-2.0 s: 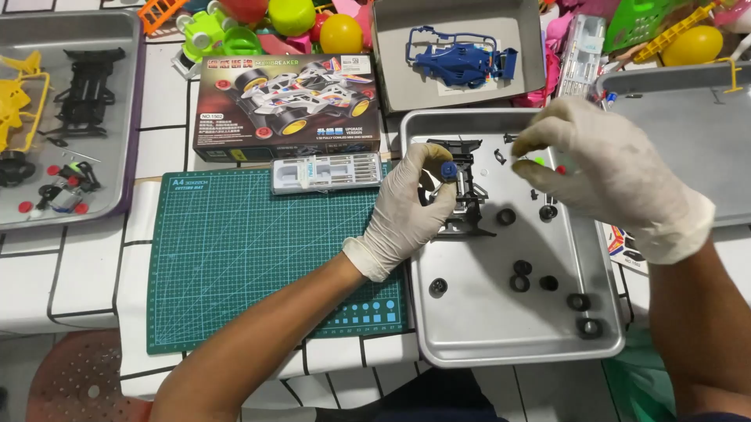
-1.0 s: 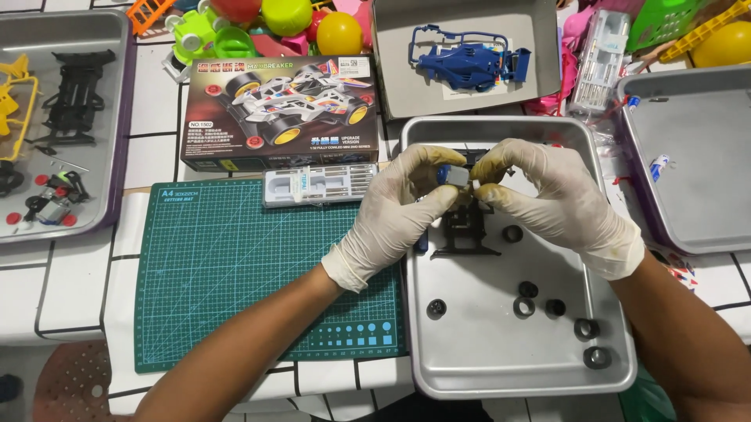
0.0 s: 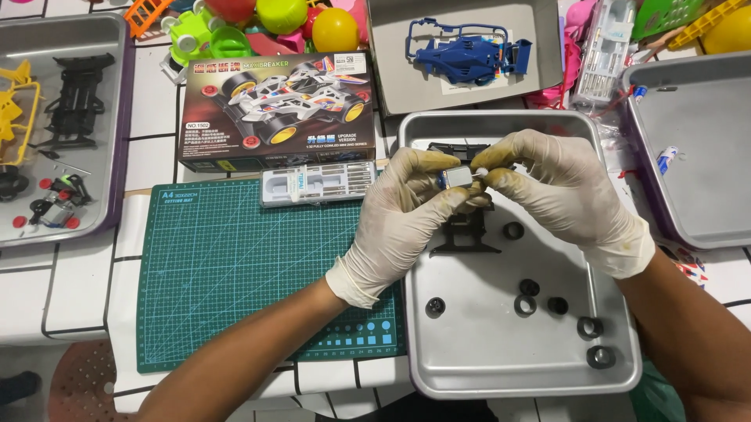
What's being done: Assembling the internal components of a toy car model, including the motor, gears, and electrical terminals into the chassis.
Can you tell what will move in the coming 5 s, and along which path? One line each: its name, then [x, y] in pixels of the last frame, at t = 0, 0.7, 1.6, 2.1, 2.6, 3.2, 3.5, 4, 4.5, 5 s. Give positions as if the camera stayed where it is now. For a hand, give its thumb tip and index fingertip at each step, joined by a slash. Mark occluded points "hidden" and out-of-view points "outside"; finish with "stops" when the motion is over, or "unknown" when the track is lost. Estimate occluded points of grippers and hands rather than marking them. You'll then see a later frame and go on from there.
left hand: [464, 191]/[456, 168] [464, 201]/[452, 170] [463, 207]/[449, 174] [463, 205]/[447, 176] [458, 201]/[448, 175] [456, 199]/[448, 172] [453, 198]/[445, 172] [458, 201]/[446, 172] stops
right hand: [487, 176]/[482, 163] [489, 173]/[489, 162] [480, 177]/[481, 163] [481, 183]/[489, 171] [482, 180]/[488, 163] [486, 191]/[483, 150] stops

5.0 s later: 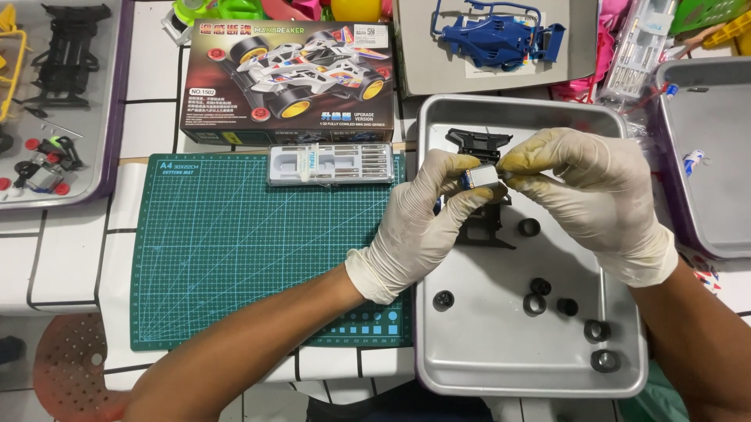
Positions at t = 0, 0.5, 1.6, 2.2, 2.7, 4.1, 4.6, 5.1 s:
small silver motor with blue end cap: [480, 177] [478, 176] [478, 171] [481, 172] [481, 173] [483, 176] [484, 177] [494, 169]
tiny white pinion gear: [507, 175] hidden [514, 165] [508, 170] [510, 171] hidden hidden [521, 167]
left hand: [486, 196]/[475, 168] [483, 193]/[473, 170] [477, 185]/[474, 160] [481, 188]/[474, 162] [483, 189]/[476, 163] [490, 196]/[476, 177] [490, 192]/[490, 174] [498, 185]/[501, 158]
right hand: [511, 182]/[517, 166] [505, 183]/[509, 167] [516, 170]/[515, 149] [514, 180]/[520, 164] [513, 183]/[510, 159] [505, 182]/[514, 162] [509, 183]/[517, 167] [514, 177]/[528, 152]

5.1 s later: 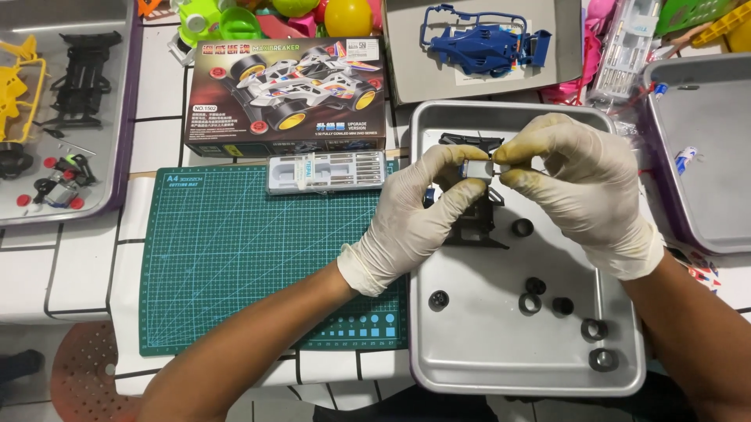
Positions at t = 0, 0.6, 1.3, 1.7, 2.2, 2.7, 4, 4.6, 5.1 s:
small silver motor with blue end cap: [476, 170] [468, 166] [499, 184] [504, 194] [507, 200] [512, 215] [508, 233] [505, 234] [504, 222]
tiny white pinion gear: [505, 168] [507, 158] [535, 188] [538, 204] [540, 209] [546, 231] [539, 248] [534, 249] [538, 233]
left hand: [481, 185]/[483, 159] [471, 165]/[481, 149] [501, 200]/[505, 163] [502, 211]/[504, 172] [504, 215]/[509, 178] [506, 228]/[522, 200] [508, 247]/[521, 225] [506, 246]/[518, 226] [501, 236]/[513, 211]
right hand: [499, 177]/[510, 153] [508, 169]/[514, 145] [542, 199]/[543, 172] [544, 216]/[550, 186] [544, 219]/[549, 192] [544, 241]/[546, 221] [549, 252]/[537, 244] [547, 250]/[536, 247] [544, 240]/[537, 212]

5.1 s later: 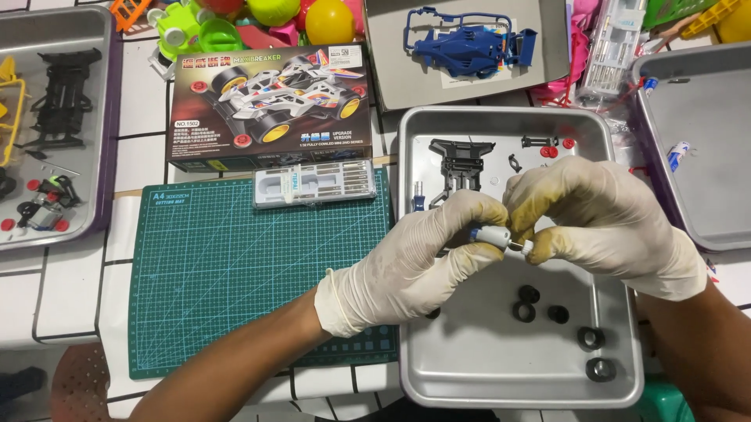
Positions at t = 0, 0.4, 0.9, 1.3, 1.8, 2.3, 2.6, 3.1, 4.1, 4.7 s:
small silver motor with blue end cap: [492, 236] [497, 257] [491, 259] [501, 237] [490, 231] [486, 229] [487, 232] [489, 235] [497, 241] [502, 254]
tiny white pinion gear: [527, 247] [528, 271] [521, 271] [545, 250] [537, 234] [528, 236] [530, 238] [536, 243] [537, 253] [536, 271]
left hand: [489, 251]/[501, 223] [497, 274]/[509, 247] [494, 275]/[502, 252] [502, 256]/[511, 223] [496, 253]/[498, 217] [490, 247]/[494, 216] [488, 248]/[496, 221] [497, 254]/[498, 222] [497, 260]/[504, 227] [501, 271]/[509, 245]
right hand: [533, 255]/[525, 225] [538, 280]/[531, 265] [534, 276]/[525, 266] [550, 257]/[541, 244] [536, 254]/[524, 223] [528, 253]/[520, 222] [530, 255]/[517, 224] [538, 259]/[519, 227] [533, 273]/[530, 235] [535, 283]/[530, 262]

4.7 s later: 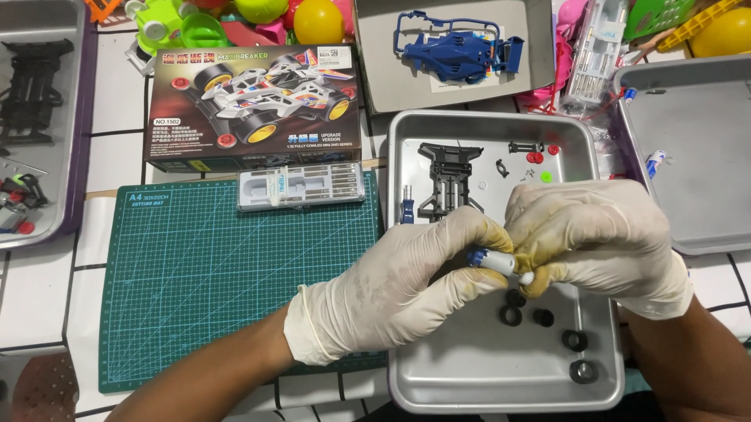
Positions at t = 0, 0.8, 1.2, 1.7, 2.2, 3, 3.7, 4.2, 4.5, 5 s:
small silver motor with blue end cap: [494, 260] [483, 260] [487, 252] [487, 271] [479, 271] [481, 252] [478, 253] [460, 211] [462, 217] [472, 234]
tiny white pinion gear: [527, 278] [510, 276] [517, 264] [514, 285] [500, 282] [505, 268] [501, 266] [485, 219] [486, 227] [495, 246]
left hand: [494, 278]/[500, 251] [488, 276]/[488, 263] [489, 271]/[491, 245] [490, 285]/[492, 272] [484, 284]/[487, 279] [486, 271]/[491, 250] [487, 271]/[488, 251] [471, 221]/[475, 210] [475, 227]/[473, 220] [471, 247]/[485, 228]
right hand: [526, 289]/[521, 268] [509, 289]/[506, 272] [524, 280]/[516, 243] [519, 292]/[518, 275] [498, 278]/[510, 276] [514, 274]/[507, 248] [511, 268]/[504, 249] [495, 228]/[491, 197] [484, 228]/[488, 218] [502, 256]/[507, 230]

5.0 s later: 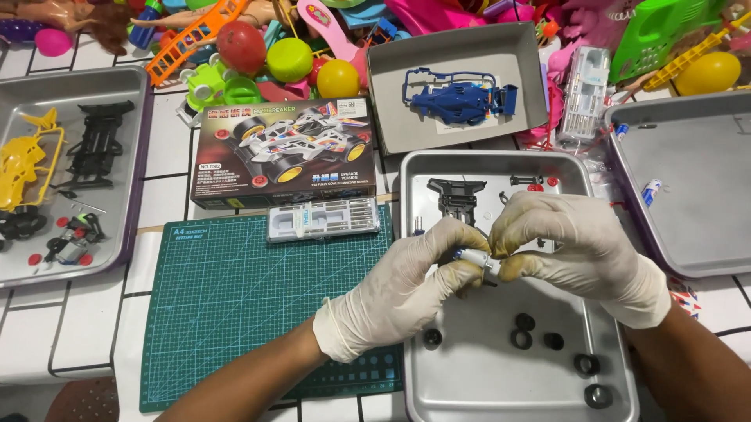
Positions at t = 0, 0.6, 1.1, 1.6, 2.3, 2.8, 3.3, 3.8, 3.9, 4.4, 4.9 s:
small silver motor with blue end cap: [472, 257] [475, 269] [464, 230] [465, 222] [449, 215] [441, 214] [460, 218] [466, 225] stops
tiny white pinion gear: [494, 267] [496, 278] [488, 237] hidden hidden hidden hidden [451, 227] stops
left hand: [471, 267]/[484, 251] [485, 279]/[488, 272] [475, 242]/[472, 229] [467, 229]/[471, 214] [450, 223]/[444, 214] [443, 224]/[438, 190] [465, 237]/[451, 195] [456, 231]/[450, 212] [456, 236]/[448, 219] [454, 232]/[447, 222] [454, 236]/[451, 216]
right hand: [500, 276]/[503, 253] [504, 282]/[494, 271] [521, 242]/[494, 237] [483, 233]/[482, 217] [475, 225]/[470, 192] [481, 222]/[467, 192] [462, 240]/[455, 197] [472, 239]/[468, 213] [471, 241]/[467, 214] [469, 243]/[461, 214] [471, 238]/[465, 219]

